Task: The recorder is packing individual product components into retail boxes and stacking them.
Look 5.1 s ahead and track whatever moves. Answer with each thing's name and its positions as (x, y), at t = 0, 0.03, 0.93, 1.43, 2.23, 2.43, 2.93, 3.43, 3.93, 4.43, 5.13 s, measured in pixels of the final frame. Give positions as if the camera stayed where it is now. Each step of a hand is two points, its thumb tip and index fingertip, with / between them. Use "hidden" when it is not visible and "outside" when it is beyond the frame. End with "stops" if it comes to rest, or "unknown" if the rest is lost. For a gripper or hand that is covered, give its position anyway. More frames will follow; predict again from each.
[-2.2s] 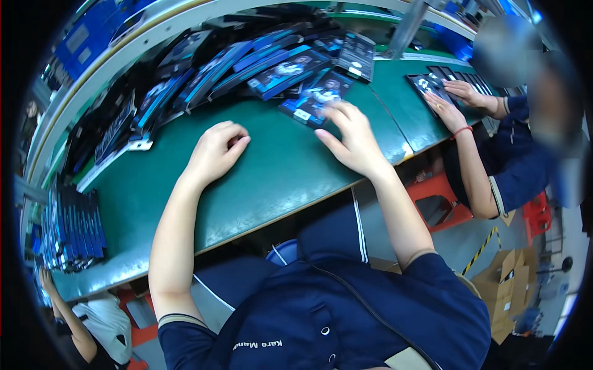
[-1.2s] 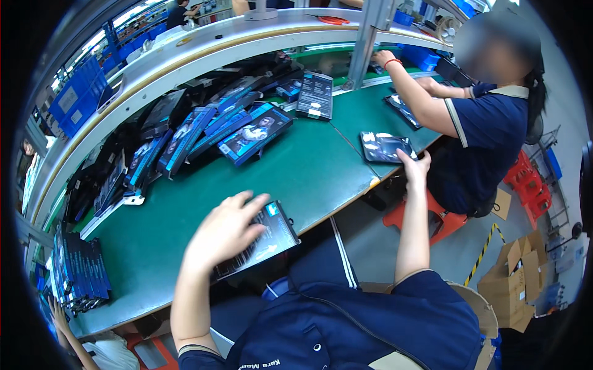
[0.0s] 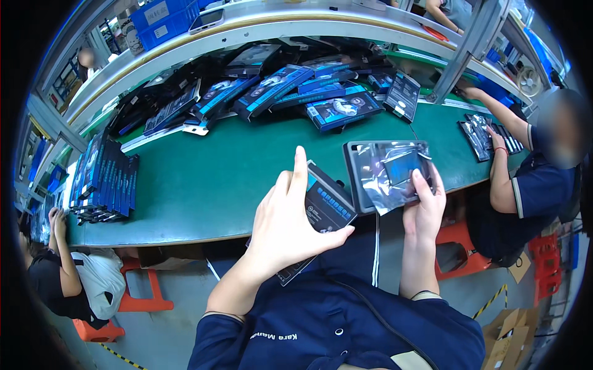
blue and black battery retail box: (306, 220) (308, 221) (350, 227) (339, 218) (317, 212) (322, 207) (323, 164) (322, 174) (285, 192) (224, 194) (224, 194)
blue and black battery retail box: (344, 109) (344, 109) (344, 109) (344, 109) (344, 109) (344, 109) (344, 109) (344, 109) (344, 109) (324, 175) (331, 195)
black tray with bagged battery: (389, 174) (389, 175) (364, 193) (462, 188) (399, 167) (397, 170) hidden hidden hidden hidden hidden
black tray with bagged battery: hidden hidden hidden hidden hidden hidden (442, 153) (442, 153) (442, 153) (442, 153) (416, 187)
left hand: (345, 227)/(296, 145) (344, 227)/(296, 147) (356, 266)/(332, 167) (348, 251)/(321, 148) (338, 233)/(322, 135) (346, 224)/(332, 131) (360, 183)/(291, 131) (300, 152)/(284, 146) (311, 218)/(276, 157) (327, 230)/(332, 188) (364, 220)/(369, 171)
right hand: (416, 173)/(423, 157) (415, 174)/(423, 158) (374, 197)/(370, 185) (443, 181)/(461, 152) (435, 164)/(459, 123) (413, 172)/(444, 120) (344, 166)/(344, 152) (343, 164)/(358, 150) (308, 141)/(320, 107) (380, 163)/(386, 152) (436, 186)/(449, 171)

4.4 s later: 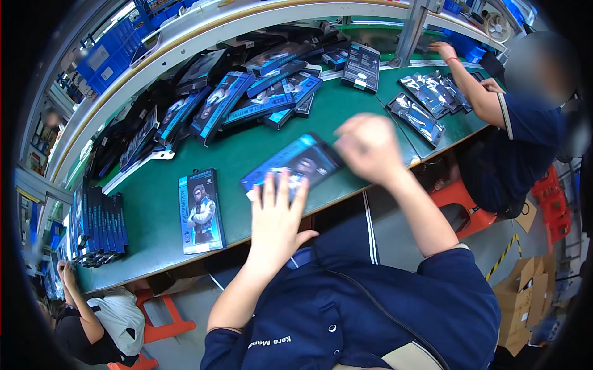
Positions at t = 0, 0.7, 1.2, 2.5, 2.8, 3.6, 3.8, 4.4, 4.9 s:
blue and black battery retail box: (291, 170) (301, 189) (292, 197) (291, 175) (267, 176) (186, 208) stops
blue and black battery retail box: (259, 104) (259, 104) (259, 104) (259, 104) (259, 104) (323, 142) (344, 152) (295, 170) (297, 173)
blue and black battery retail box: (296, 95) (296, 95) (296, 95) (296, 95) (296, 95) (346, 91) (378, 90) (378, 90) (355, 120)
black tray with bagged battery: (415, 118) (392, 161) (373, 146) hidden hidden hidden hidden hidden hidden
black tray with bagged battery: hidden hidden hidden (418, 97) (418, 97) (418, 97) (419, 95) (422, 131) (418, 134)
left hand: (309, 224)/(302, 181) (341, 207)/(335, 155) (325, 223)/(291, 133) (282, 177)/(256, 168) (297, 217)/(245, 149) (322, 205)/(319, 158) (333, 183)/(327, 141) (327, 189)/(317, 144) (328, 185)/(304, 128)
right hand: (348, 144)/(352, 131) (413, 155)/(426, 136) (394, 145)/(406, 117) (301, 176)/(330, 158) (258, 142)/(252, 125) (376, 124)/(377, 118) (408, 111)/(417, 102) (427, 140)/(461, 137) (433, 148)/(440, 137)

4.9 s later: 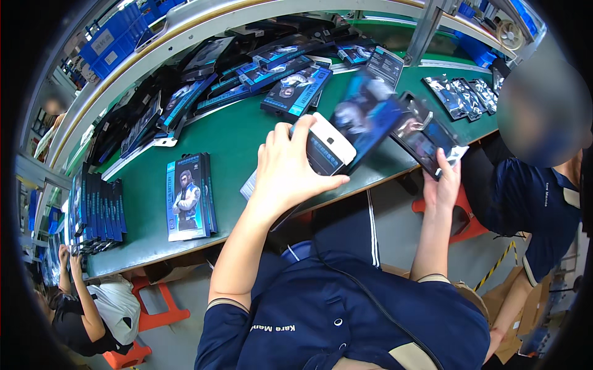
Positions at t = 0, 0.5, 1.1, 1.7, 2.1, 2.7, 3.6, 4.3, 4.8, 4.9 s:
blue and black battery retail box: (301, 166) (310, 167) (318, 167) (303, 188) (288, 186) (300, 164) (299, 165) (303, 166) (221, 169) (173, 174)
blue and black battery retail box: (363, 116) (342, 93) (341, 105) (341, 105) (341, 105) (341, 105) (341, 105) (341, 105) (344, 109) (345, 114)
black tray with bagged battery: (426, 135) (423, 117) (418, 138) (397, 133) (370, 139) hidden hidden hidden hidden hidden
left hand: (333, 181)/(312, 121) (351, 184)/(339, 131) (346, 199)/(323, 116) (341, 216)/(313, 115) (333, 202)/(306, 108) (351, 195)/(265, 142) (343, 201)/(264, 154) (266, 163)/(253, 160) (261, 205)/(198, 151) (220, 204)/(170, 165)
right hand: (440, 150)/(447, 139) (441, 131)/(443, 126) (429, 154)/(423, 142) (436, 141)/(458, 117) (390, 128)/(404, 71) (366, 137)/(339, 108) (348, 157)/(324, 142) (308, 163)/(329, 153) (310, 145)/(325, 97) (332, 152)/(350, 110)

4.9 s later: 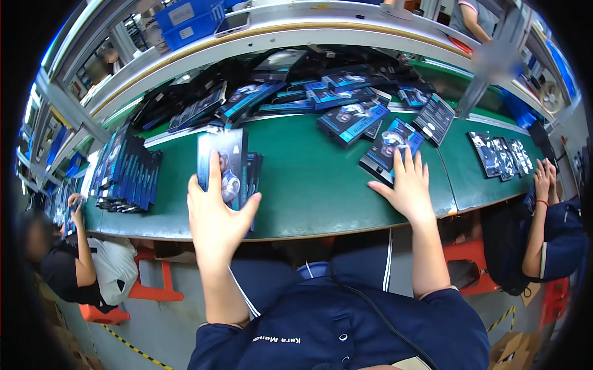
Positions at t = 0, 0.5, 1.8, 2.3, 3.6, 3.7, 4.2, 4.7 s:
blue and black battery retail box: (222, 168) (225, 191) (225, 191) (225, 191) (225, 191) (225, 191) hidden hidden
blue and black battery retail box: (391, 151) (371, 193) (363, 210) (356, 206) (353, 195) (306, 170) (214, 190) (214, 190)
blue and black battery retail box: (352, 120) (352, 120) (352, 120) (352, 120) (352, 120) (352, 120) (324, 211) (330, 199)
black tray with bagged battery: (484, 154) (484, 154) (400, 185) (425, 179) hidden hidden hidden hidden
black tray with bagged battery: hidden hidden (500, 154) (500, 154) (500, 154) (500, 154) (500, 154) (488, 176)
left hand: (259, 207)/(220, 158) (358, 240)/(386, 224) (374, 240)/(372, 154) (385, 230)/(374, 133) (356, 250)/(336, 165) (317, 222)/(283, 153) (321, 245)/(345, 203) (351, 225)/(359, 181)
right hand: (371, 183)/(395, 148) (447, 178)/(445, 167) (418, 186)/(419, 172) (431, 177)/(452, 110) (348, 162)/(357, 134) (328, 157)/(325, 122) (413, 162)/(410, 153) (492, 186)/(501, 193)

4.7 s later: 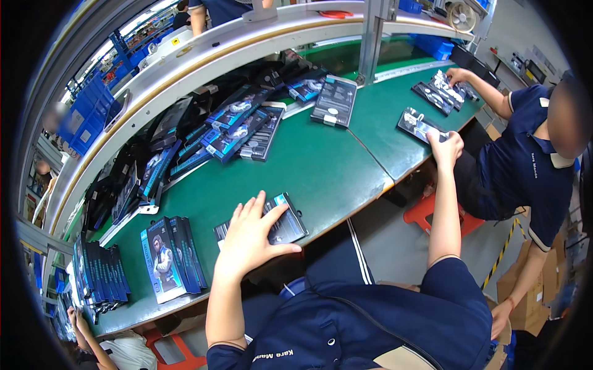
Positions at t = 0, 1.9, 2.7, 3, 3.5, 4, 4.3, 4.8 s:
blue and black battery retail box: (261, 228) (236, 214) (237, 226) (156, 253) stops
blue and black battery retail box: (236, 109) (236, 109) (236, 109) (241, 126) (289, 215) (262, 256) (254, 246) (242, 254)
blue and black battery retail box: (234, 135) (234, 135) (234, 135) (235, 146) (220, 201) stops
black tray with bagged battery: (432, 98) (432, 98) (432, 98) (432, 98) (427, 96) (425, 115) (429, 133) (314, 212)
left hand: (290, 245)/(278, 202) (281, 219)/(206, 202) (277, 267)/(228, 206) (178, 259)/(140, 248) (290, 246)/(275, 202) (248, 254)/(246, 228) (295, 255)/(275, 218) (291, 263)/(249, 204)
right hand: (432, 134)/(445, 136) (259, 205)/(246, 186) (233, 188)/(233, 153) (240, 168)/(235, 134) (408, 110)/(422, 97) (442, 121)/(454, 124) (439, 143)/(440, 143) (342, 200)/(335, 186)

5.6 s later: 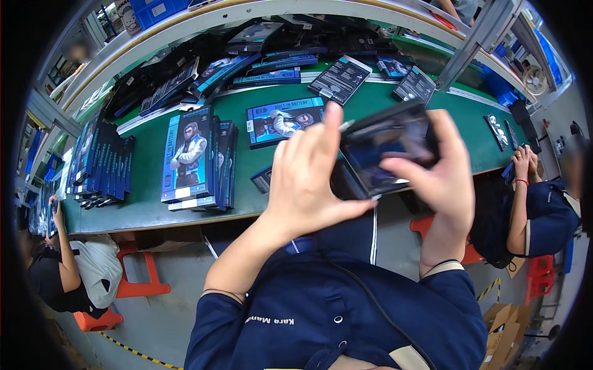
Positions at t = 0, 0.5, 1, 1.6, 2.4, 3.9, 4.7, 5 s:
blue and black battery retail box: (310, 176) (335, 144) (326, 153) (188, 147) (185, 158) stops
blue and black battery retail box: (285, 121) (285, 121) (285, 121) (289, 133) (295, 181) (333, 182) (350, 157) (346, 143)
black tray with bagged battery: (496, 131) (496, 131) (496, 131) (496, 131) (494, 130) (406, 169) (375, 128) hidden
left hand: (361, 202)/(335, 102) (363, 177)/(308, 131) (319, 145)/(296, 136) (209, 166)/(172, 137) (295, 179)/(280, 150) (361, 209)/(354, 132) (378, 187)/(308, 83) (368, 167)/(310, 118)
right hand: (387, 158)/(406, 111) (366, 145)/(361, 108) (339, 153)/(371, 144) (302, 165)/(304, 134) (483, 134)/(494, 136) (429, 163)/(427, 157) (372, 148)/(390, 92) (371, 131)/(366, 114)

